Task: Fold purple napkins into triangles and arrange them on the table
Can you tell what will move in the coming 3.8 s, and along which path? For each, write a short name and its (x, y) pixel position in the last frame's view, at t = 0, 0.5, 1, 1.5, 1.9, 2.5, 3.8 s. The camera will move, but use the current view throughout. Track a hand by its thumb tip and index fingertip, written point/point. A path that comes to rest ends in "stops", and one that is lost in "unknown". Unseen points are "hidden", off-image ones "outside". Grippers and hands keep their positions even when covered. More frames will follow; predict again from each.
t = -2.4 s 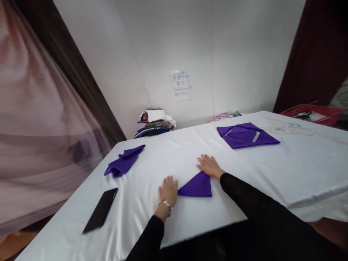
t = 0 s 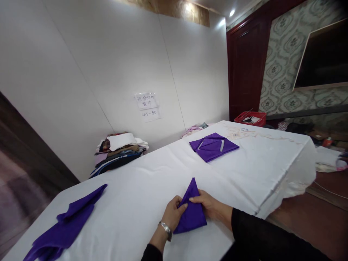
purple napkin folded into a triangle: (191, 210) (215, 157) (222, 158) stops
left hand: (188, 203)/(183, 206) (184, 205)/(186, 208) (184, 204)/(185, 207) (183, 204)/(185, 207) (183, 206)/(185, 208) (194, 193)/(197, 194) (194, 193)/(197, 195)
right hand: (191, 202)/(186, 194) (222, 155)/(221, 153) (229, 150)/(229, 151) (229, 153)/(233, 150) (229, 155)/(231, 149) (199, 155)/(200, 151) (197, 157)/(196, 152)

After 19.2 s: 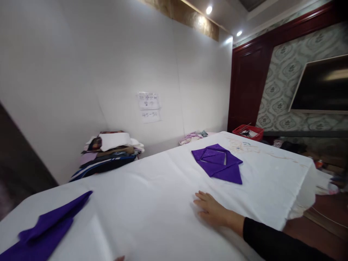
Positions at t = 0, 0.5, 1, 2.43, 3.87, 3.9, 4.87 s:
purple patterned napkin: (33, 248) (33, 248) outside (169, 238) (161, 259) (166, 255) (175, 254)
right hand: (201, 216)/(193, 204) outside/(137, 260) outside (185, 231)/(173, 225) (200, 231)/(189, 234) (202, 227)/(191, 229) (173, 203)/(170, 203)

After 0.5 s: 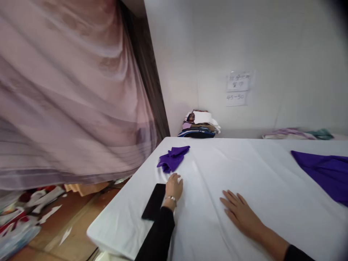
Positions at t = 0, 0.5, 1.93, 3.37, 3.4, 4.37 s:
purple patterned napkin: (169, 163) (167, 161) (249, 207) (239, 214) (244, 216) (252, 223)
left hand: (180, 179)/(181, 176) (169, 160)/(169, 159) (237, 214)/(243, 211) unknown
right hand: (227, 211)/(221, 199) (226, 212)/(219, 199) (282, 216)/(268, 201) (303, 233)/(283, 222) (307, 232)/(286, 221) (259, 185)/(255, 183)

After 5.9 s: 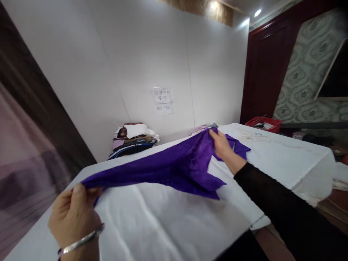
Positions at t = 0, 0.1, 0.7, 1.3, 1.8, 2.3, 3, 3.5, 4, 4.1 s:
purple patterned napkin: (171, 165) (174, 165) (173, 167) (189, 199) (172, 190) (172, 189) (186, 202) (186, 183) (184, 180) (182, 180)
left hand: (84, 184)/(85, 188) (68, 174)/(68, 174) unknown
right hand: (209, 131)/(208, 133) (215, 126)/(214, 128) (237, 105)/(235, 109) (182, 132)/(186, 133) (157, 166)/(155, 161) (209, 220)/(196, 215) (235, 195)/(231, 197) (215, 165)/(213, 164) (206, 163)/(206, 158) (207, 163)/(206, 158)

